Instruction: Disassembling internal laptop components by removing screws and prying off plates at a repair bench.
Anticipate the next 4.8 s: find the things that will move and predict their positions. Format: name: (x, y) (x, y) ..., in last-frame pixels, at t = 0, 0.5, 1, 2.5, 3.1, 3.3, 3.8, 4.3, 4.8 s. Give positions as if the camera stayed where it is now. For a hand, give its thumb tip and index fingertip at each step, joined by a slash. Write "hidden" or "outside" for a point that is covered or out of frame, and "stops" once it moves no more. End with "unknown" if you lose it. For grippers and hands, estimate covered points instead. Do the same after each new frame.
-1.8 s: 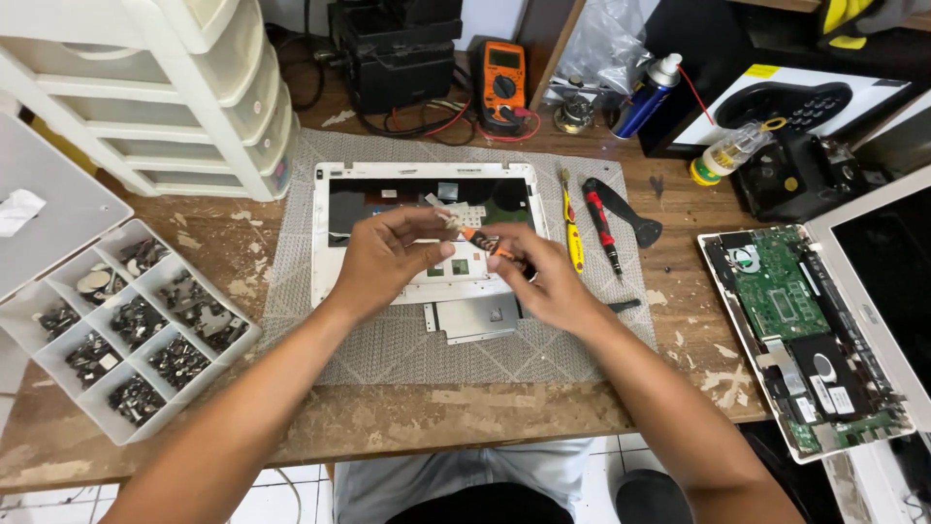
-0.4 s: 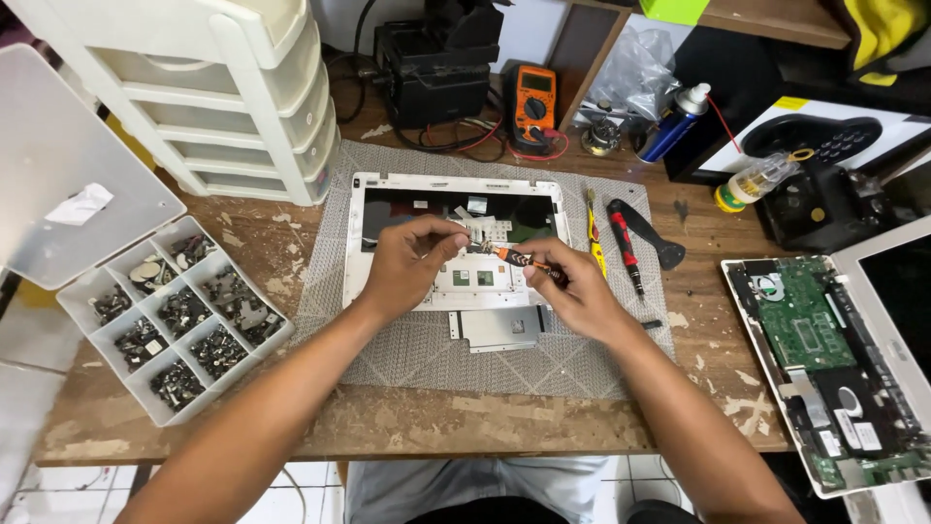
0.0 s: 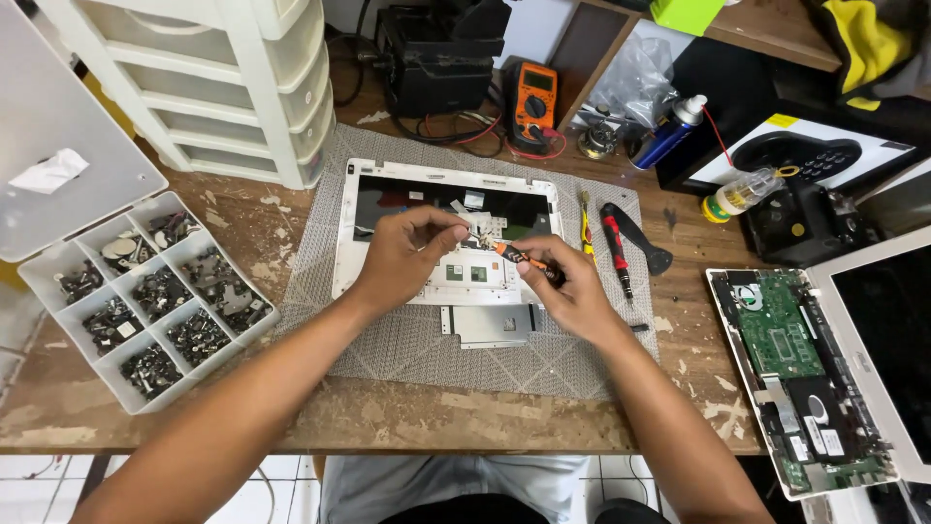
left hand: (467, 227)/(468, 222) (466, 229)/(470, 223) (467, 228)/(470, 223) (475, 287)/(487, 281) (476, 288)/(487, 280) (478, 289)/(487, 282) (485, 308)/(490, 291) stops
right hand: (519, 265)/(511, 245) (514, 264)/(511, 244) (523, 262)/(511, 245) (531, 255)/(565, 229) (529, 258)/(556, 237) (529, 266)/(550, 241) (522, 273)/(550, 243) (518, 271)/(551, 240) (511, 270)/(548, 233)

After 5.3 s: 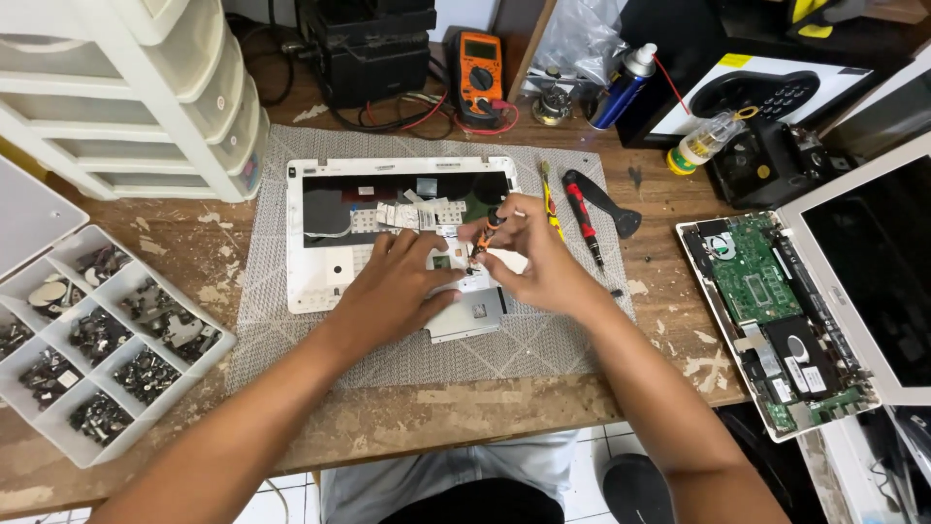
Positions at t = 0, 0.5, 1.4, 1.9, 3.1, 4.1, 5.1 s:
orange and black screwdriver: (484, 239) (485, 240) (487, 237) (491, 242) (428, 253) (504, 216) (500, 220)
left hand: (451, 296)/(455, 281) (451, 297)/(455, 282) (451, 298)/(455, 282) (444, 286)/(444, 271) (375, 220)/(373, 217) (420, 243)/(428, 242) (426, 246)/(427, 251)
right hand: (480, 259)/(499, 216) (478, 260)/(497, 218) (492, 257)/(511, 218) (482, 254)/(504, 216) (448, 260)/(436, 249) (526, 203)/(522, 194) (523, 205)/(519, 200)

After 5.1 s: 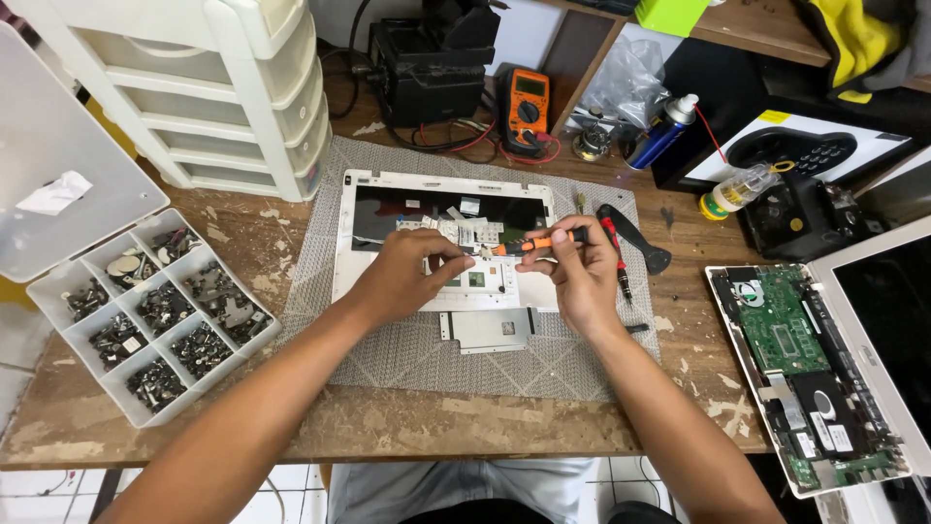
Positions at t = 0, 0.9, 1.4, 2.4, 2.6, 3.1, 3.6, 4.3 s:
right hand: (562, 231)/(558, 226) (556, 235)/(554, 229) (553, 236)/(550, 231) (554, 237)/(553, 233) (554, 239)/(552, 234) (548, 244)/(549, 239) (544, 241)/(550, 234) (534, 254)/(560, 238)

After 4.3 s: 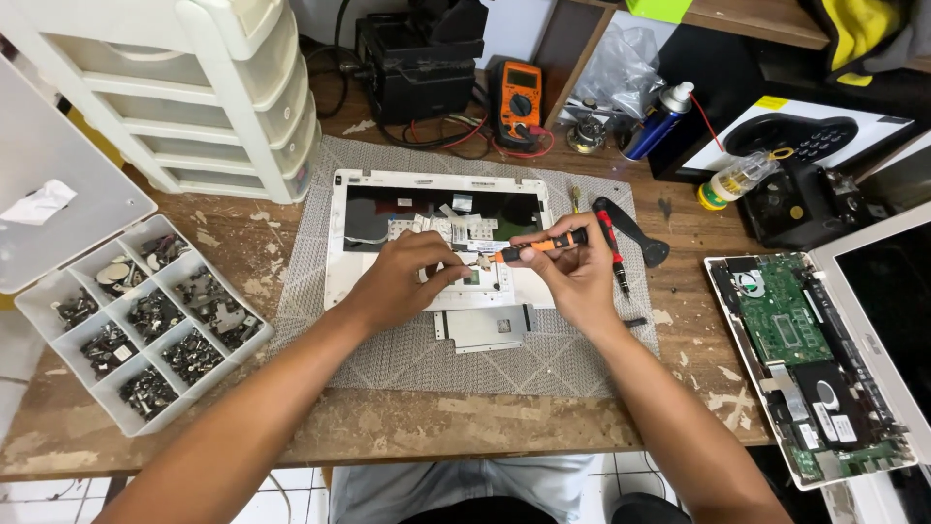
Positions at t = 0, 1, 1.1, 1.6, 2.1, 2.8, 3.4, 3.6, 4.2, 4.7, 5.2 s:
orange and black screwdriver: (540, 246) (529, 241) (527, 237) (449, 249) (437, 259) (428, 266) (430, 266) (434, 268) (431, 263) stops
left hand: (465, 268)/(465, 274) (427, 244)/(429, 246) (418, 257)/(423, 257) (405, 277)/(412, 275) (399, 284)/(405, 283) (393, 291)/(403, 287) (394, 292)/(401, 285) (392, 292)/(399, 285) (397, 294)/(404, 285) (404, 287)/(407, 280) (404, 287)/(412, 286)
right hand: (527, 251)/(554, 234) (519, 247)/(559, 203) (514, 244)/(564, 196) (438, 260)/(462, 225) (435, 267)/(451, 235) (424, 279)/(432, 246) (423, 281)/(441, 245) (433, 277)/(454, 250) (428, 284)/(447, 244) (426, 276)/(451, 238) (425, 278)/(440, 247)

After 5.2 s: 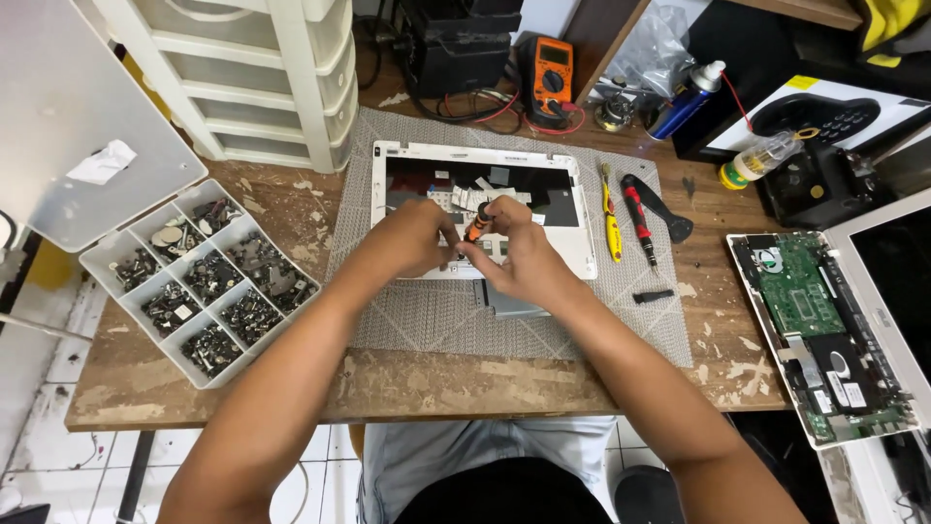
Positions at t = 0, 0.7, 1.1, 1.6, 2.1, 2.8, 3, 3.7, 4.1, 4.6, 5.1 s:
orange and black screwdriver: (476, 227) (479, 225) (482, 229) (484, 223) (489, 228) (493, 224) (530, 204) (596, 189) (596, 197) (594, 203) (585, 208)
left hand: (448, 253)/(454, 253) (447, 251)/(461, 249) (450, 253)/(459, 247) (446, 252)/(457, 249) (449, 254)/(461, 250) (450, 253)/(457, 248) (457, 253)/(460, 246) (460, 246)/(458, 244) (459, 248)/(456, 243) (457, 249)/(455, 244) (470, 250)/(471, 244)
right hand: (470, 244)/(489, 213) (475, 243)/(491, 202) (473, 250)/(490, 211) (471, 240)/(493, 202) (471, 245)/(497, 209) (460, 239)/(492, 200) (491, 226)/(526, 177) (551, 217)/(571, 171) (546, 223)/(571, 185) (547, 242)/(563, 196) (532, 235)/(552, 184)

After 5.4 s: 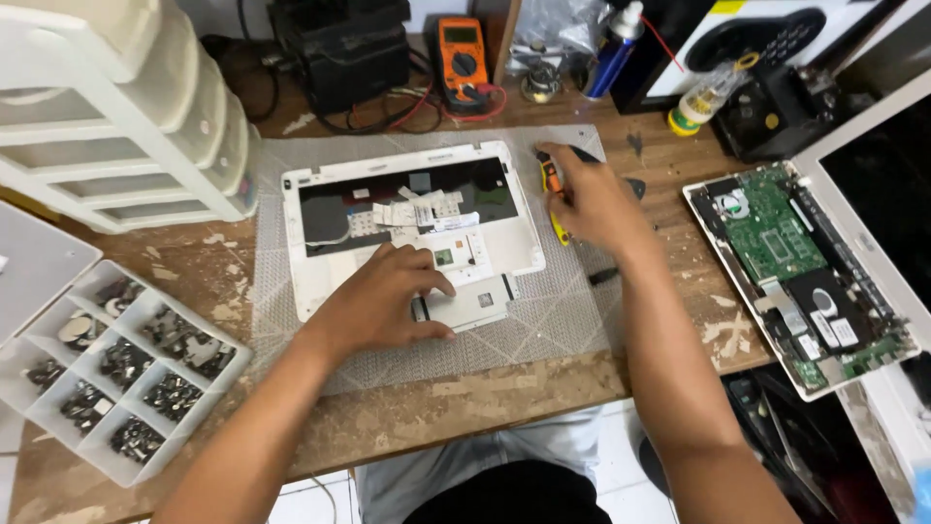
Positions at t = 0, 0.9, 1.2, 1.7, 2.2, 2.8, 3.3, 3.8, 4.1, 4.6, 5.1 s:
orange and black screwdriver: (553, 180) (562, 210) stops
silver metal plate with square cutout: (465, 304) (467, 278) (451, 260) (423, 209) (424, 193) (417, 217) (434, 239) (434, 251) stops
left hand: (447, 335)/(448, 298) (447, 289)/(455, 273) (419, 250)/(429, 245) (382, 213)/(390, 205) (413, 244)/(401, 222) (437, 262)/(413, 243) (396, 276)/(390, 229) (377, 278)/(383, 244) (380, 280)/(382, 249) (375, 282)/(380, 256) (364, 275)/(374, 251)
right hand: (548, 208)/(539, 157) (517, 259)/(495, 253) (517, 244)/(495, 236) (491, 228)/(477, 211) (461, 239)/(450, 214) (456, 252)/(439, 212) (479, 247)/(454, 215) (478, 255)/(453, 232) (479, 261)/(452, 241) (481, 261)/(453, 241) (485, 257)/(461, 239)

